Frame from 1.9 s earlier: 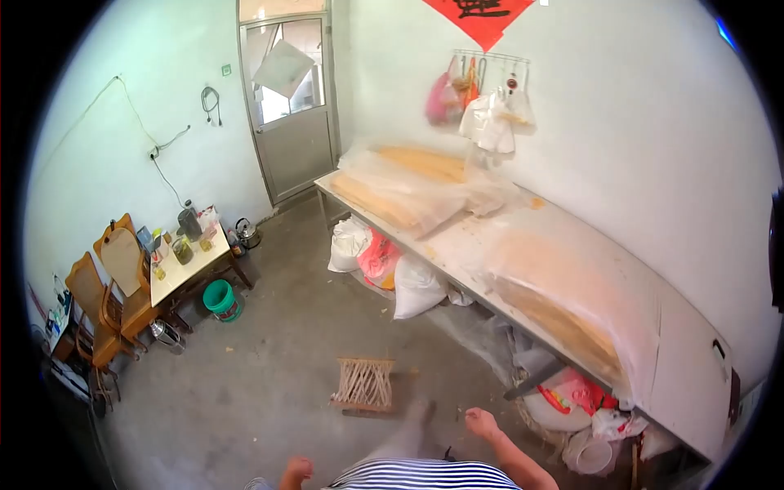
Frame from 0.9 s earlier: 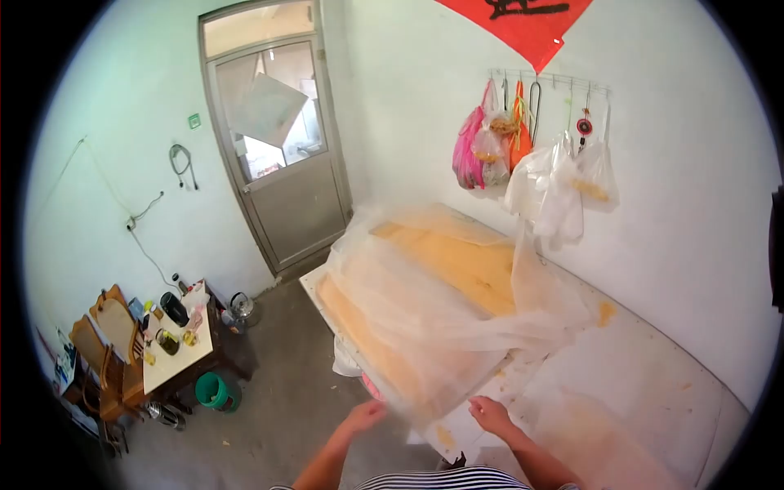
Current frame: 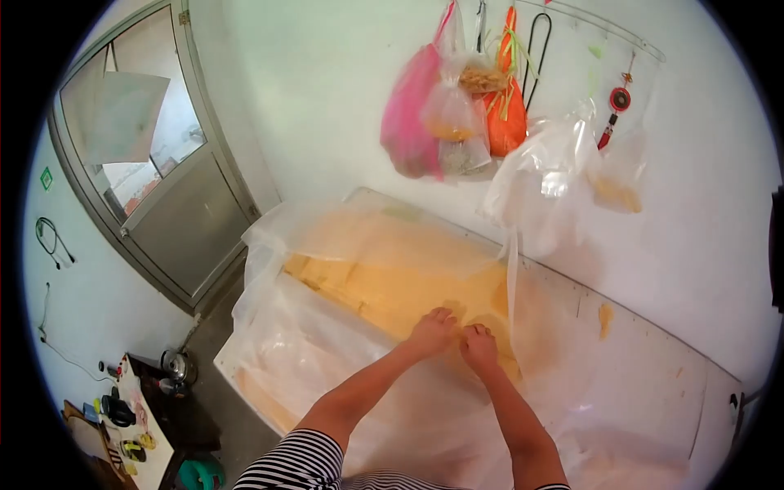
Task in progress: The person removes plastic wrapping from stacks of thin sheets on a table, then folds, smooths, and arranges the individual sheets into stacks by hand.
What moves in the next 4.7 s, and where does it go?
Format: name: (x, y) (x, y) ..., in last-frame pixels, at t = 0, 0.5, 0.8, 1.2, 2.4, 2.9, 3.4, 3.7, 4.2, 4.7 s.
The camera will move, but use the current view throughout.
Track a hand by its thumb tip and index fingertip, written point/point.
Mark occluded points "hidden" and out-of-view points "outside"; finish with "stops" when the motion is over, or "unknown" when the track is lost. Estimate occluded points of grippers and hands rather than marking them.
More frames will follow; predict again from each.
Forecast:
translucent plastic sheet: (398, 235) (398, 235) (398, 235) (398, 235) (433, 256) (429, 303) (404, 310) (436, 318) (401, 255) hidden
large translucent plastic cover: (355, 380) (355, 380) (355, 380) (355, 380) (355, 380) (355, 380) (355, 380) (395, 421) (435, 328) (445, 318)
left hand: (448, 336)/(454, 319) (443, 283)/(441, 256) (433, 324)/(431, 299) (423, 347)/(427, 326) (422, 277)/(425, 267) (361, 304)/(367, 300) (364, 333)/(366, 325) (378, 356)/(391, 342) (367, 277)/(370, 270) (377, 277)/(381, 251)
right hand: (465, 342)/(467, 331) (468, 302)/(479, 291) (472, 340)/(481, 329) (480, 368)/(487, 350) (514, 349)/(524, 333) (544, 412)/(543, 403) (495, 454)/(499, 430) (465, 482)/(461, 470) (566, 307)/(571, 311) (553, 303)/(559, 296)

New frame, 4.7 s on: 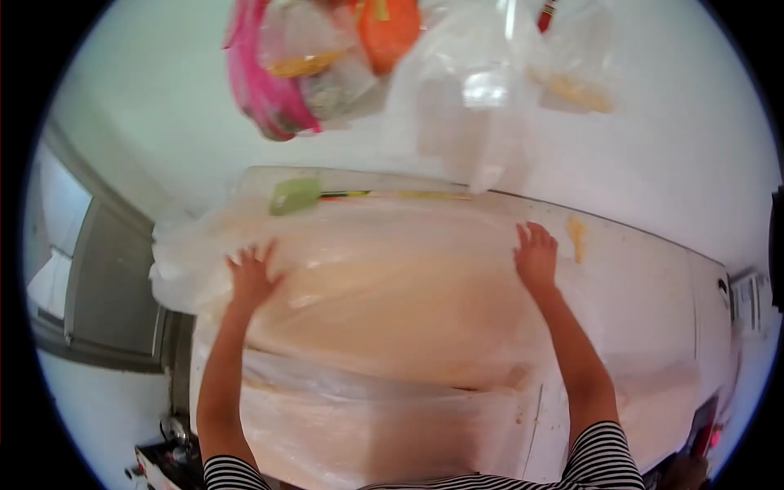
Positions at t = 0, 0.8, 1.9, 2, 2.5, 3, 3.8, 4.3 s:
large translucent plastic cover: (386, 294) (425, 299) (367, 292) (355, 299) (344, 265) stops
left hand: (285, 284)/(276, 250) (535, 291)/(540, 268) (550, 272)/(540, 259) (544, 272)/(537, 251) (277, 407)/(257, 398) (289, 451)/(280, 437) (246, 483)/(246, 461) (148, 388)/(148, 380)
right hand: (517, 248)/(522, 237) (552, 321)/(571, 306) (513, 330)/(512, 323) (522, 335)/(517, 330) (551, 416)/(544, 410) (420, 489)/(416, 484) (290, 480)/(294, 476) (236, 409)/(243, 401)

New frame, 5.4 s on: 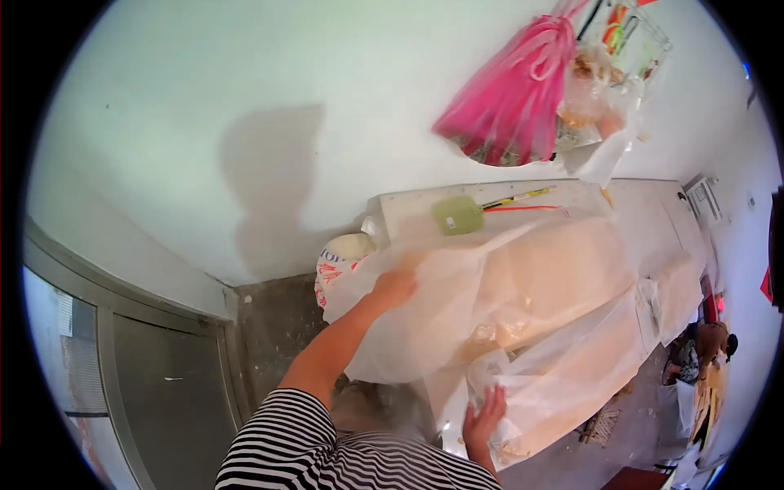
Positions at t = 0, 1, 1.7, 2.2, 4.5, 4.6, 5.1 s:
large translucent plastic cover: (502, 282) (504, 274) (540, 271) (539, 283) (691, 378) (691, 378) hidden
left hand: (411, 281)/(409, 272) (388, 288)/(385, 258) (445, 297)/(447, 270) (424, 304)/(422, 282) unknown
right hand: (472, 404)/(490, 387) (424, 353)/(428, 343) (484, 312)/(473, 305) (431, 358)/(420, 360) unknown

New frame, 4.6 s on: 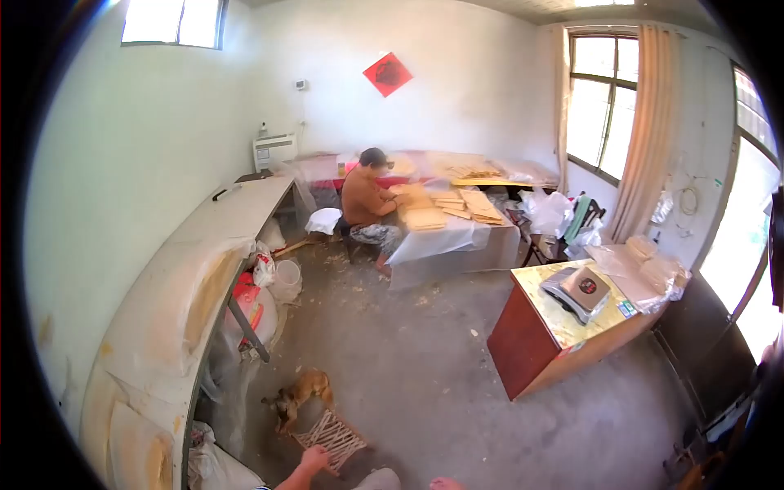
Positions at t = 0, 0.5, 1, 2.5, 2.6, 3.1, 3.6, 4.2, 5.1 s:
left hand: (330, 457)/(328, 459) (408, 378)/(407, 375) (513, 264)/(520, 269) (535, 194)/(537, 199) (531, 199)/(532, 203) (513, 207)/(511, 210) (494, 218)/(491, 220) (511, 201)/(509, 203) (486, 209)/(484, 211)
right hand: (430, 485)/(432, 485) (466, 393)/(466, 396) (489, 269)/(483, 270) (535, 198)/(532, 200) (534, 210)/(532, 213) (538, 219)/(539, 221) (577, 219)/(578, 220) (566, 217)/(566, 220) (549, 209)/(551, 211)

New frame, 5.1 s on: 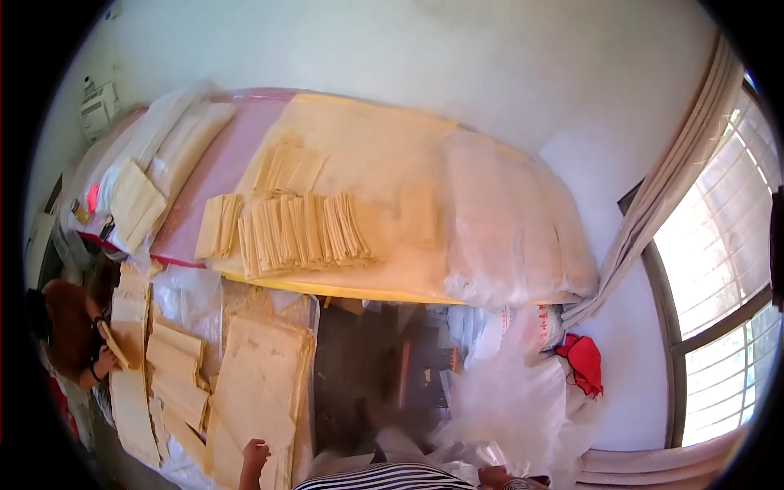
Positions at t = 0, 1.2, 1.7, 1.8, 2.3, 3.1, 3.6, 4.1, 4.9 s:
left hand: (268, 449)/(266, 446) (317, 413)/(313, 409) (344, 444)/(332, 428) (349, 439)/(330, 424) (363, 462)/(348, 455) (371, 476)/(369, 476) (379, 486)/(379, 486) (365, 450)/(362, 449) (364, 450)/(361, 449)
right hand: (483, 472)/(484, 470) (493, 428)/(496, 426) (462, 424)/(466, 419) (460, 414)/(464, 408) (451, 419)/(445, 408) (396, 429)/(394, 427) (402, 438)/(400, 436) (359, 436)/(356, 435) (358, 435)/(359, 434)

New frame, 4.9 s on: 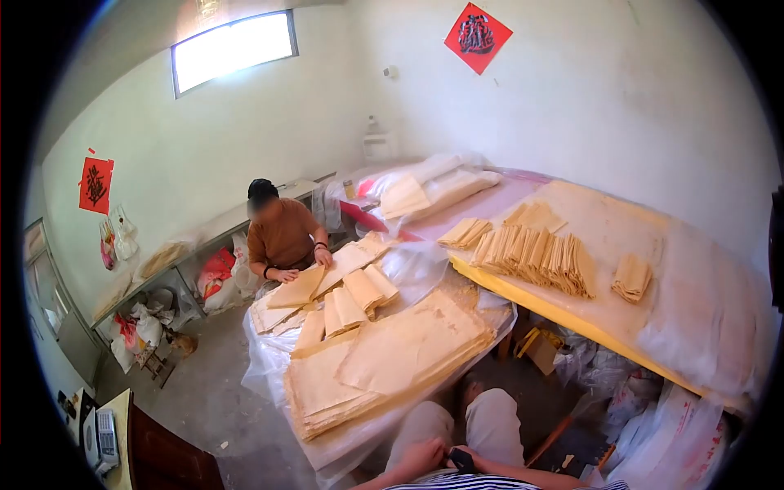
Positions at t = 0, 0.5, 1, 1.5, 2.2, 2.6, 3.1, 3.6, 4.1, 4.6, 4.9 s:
rounded thin yellow sheet: (383, 354) (383, 354) (383, 354) (383, 354) (383, 354) (383, 354) (381, 354) (398, 345) (396, 347) stops
left hand: (443, 450)/(440, 449) (449, 453)/(448, 452) (449, 455)/(446, 453) (445, 454)/(445, 453) (445, 453)/(444, 452) (399, 429)/(398, 425) (357, 401)/(340, 389) (353, 402)/(339, 391) (343, 406)/(343, 405) (331, 395)/(328, 397) (322, 395)/(318, 401)
right hand: (448, 461)/(450, 462) (447, 459)/(446, 458) (451, 464)/(449, 461) (449, 469)/(446, 464) (445, 467)/(445, 460) (438, 461)/(441, 460) (375, 395)/(365, 379) (403, 371)/(397, 369) (404, 368)/(393, 363) stops

